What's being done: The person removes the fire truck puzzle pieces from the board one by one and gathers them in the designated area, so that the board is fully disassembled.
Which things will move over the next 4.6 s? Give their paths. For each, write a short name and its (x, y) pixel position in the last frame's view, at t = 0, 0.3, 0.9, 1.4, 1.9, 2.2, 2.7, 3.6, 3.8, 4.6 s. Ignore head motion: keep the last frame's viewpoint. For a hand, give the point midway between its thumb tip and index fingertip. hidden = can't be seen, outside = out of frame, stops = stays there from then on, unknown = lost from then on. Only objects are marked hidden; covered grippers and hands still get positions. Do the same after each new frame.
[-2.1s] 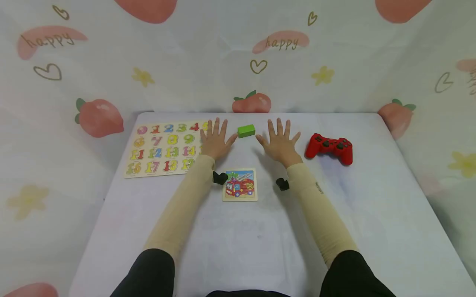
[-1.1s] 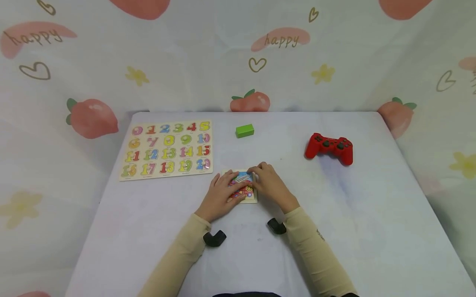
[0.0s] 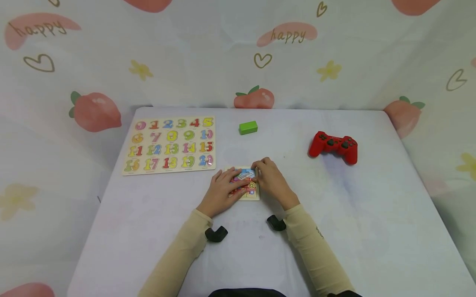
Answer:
blue corner puzzle piece with ladder: (251, 173) (251, 173) (264, 169) (300, 175) (309, 175) stops
right hand: (250, 174) (250, 171) (266, 164) (303, 171) (312, 171) (312, 171) (289, 167) (252, 183) stops

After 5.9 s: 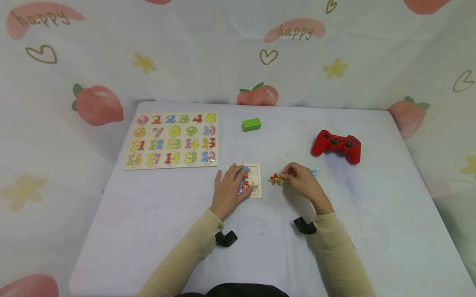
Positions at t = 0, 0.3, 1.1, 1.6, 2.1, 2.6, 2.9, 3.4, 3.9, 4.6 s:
red and yellow puzzle piece with hose reel: (277, 179) (301, 187) (314, 189) stops
right hand: (281, 176) (305, 184) (317, 186) (317, 186) (308, 183) (256, 189) (255, 190) (254, 191) (254, 190) (266, 186)

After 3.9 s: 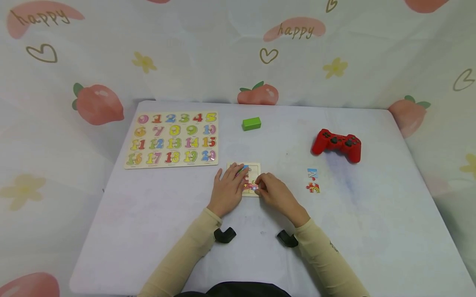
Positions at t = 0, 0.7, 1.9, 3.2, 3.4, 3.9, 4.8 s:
yellow corner puzzle piece with rear wheel: (254, 188) (264, 187) (317, 202) stops
right hand: (254, 189) (267, 185) (321, 202) (248, 173) (247, 173) stops

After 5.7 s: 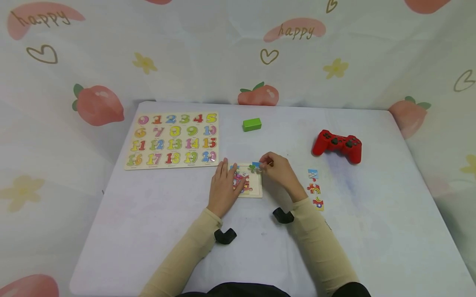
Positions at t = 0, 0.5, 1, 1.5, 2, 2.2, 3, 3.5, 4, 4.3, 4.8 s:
blue and green puzzle piece with sky: (255, 167) (296, 170) stops
red and blue puzzle piece with truck window: (246, 181) (246, 181) (246, 181) (246, 181) (246, 181) (246, 181) (246, 181) (242, 181) (242, 180) (243, 180) (286, 180)
right hand: (259, 165) (300, 168) (299, 167) (300, 173) (301, 173) (295, 170) (243, 181) (244, 180) (245, 178) (247, 174) (290, 175)

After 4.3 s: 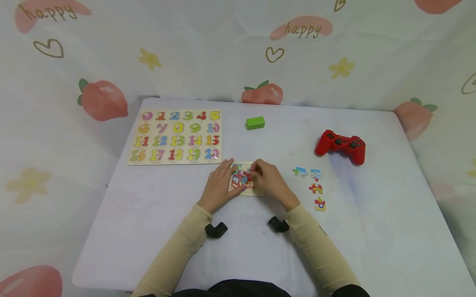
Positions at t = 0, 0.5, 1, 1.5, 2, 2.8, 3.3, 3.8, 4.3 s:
red and blue puzzle piece with truck window: (245, 178) (288, 179) (301, 188) stops
red and yellow puzzle piece with front wheel: (248, 188) (248, 188) (248, 188) (248, 188) (248, 188) (244, 188) (243, 188) (245, 188) (280, 188)
right hand: (249, 173) (293, 175) (303, 184) (304, 185) (281, 186) (247, 188) (247, 187) (248, 184) (286, 186)

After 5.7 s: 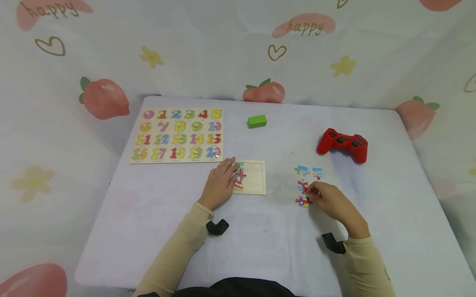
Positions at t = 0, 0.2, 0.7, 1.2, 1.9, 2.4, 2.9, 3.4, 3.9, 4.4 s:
corner puzzle piece with green tree: (239, 167) (239, 167) (239, 167) (239, 167) (238, 167) (245, 166) (278, 168) (285, 168) stops
right hand: (306, 197) (298, 192) (247, 175) (241, 171) (241, 170) (248, 169) (281, 171) (289, 173) (288, 169) (250, 175)

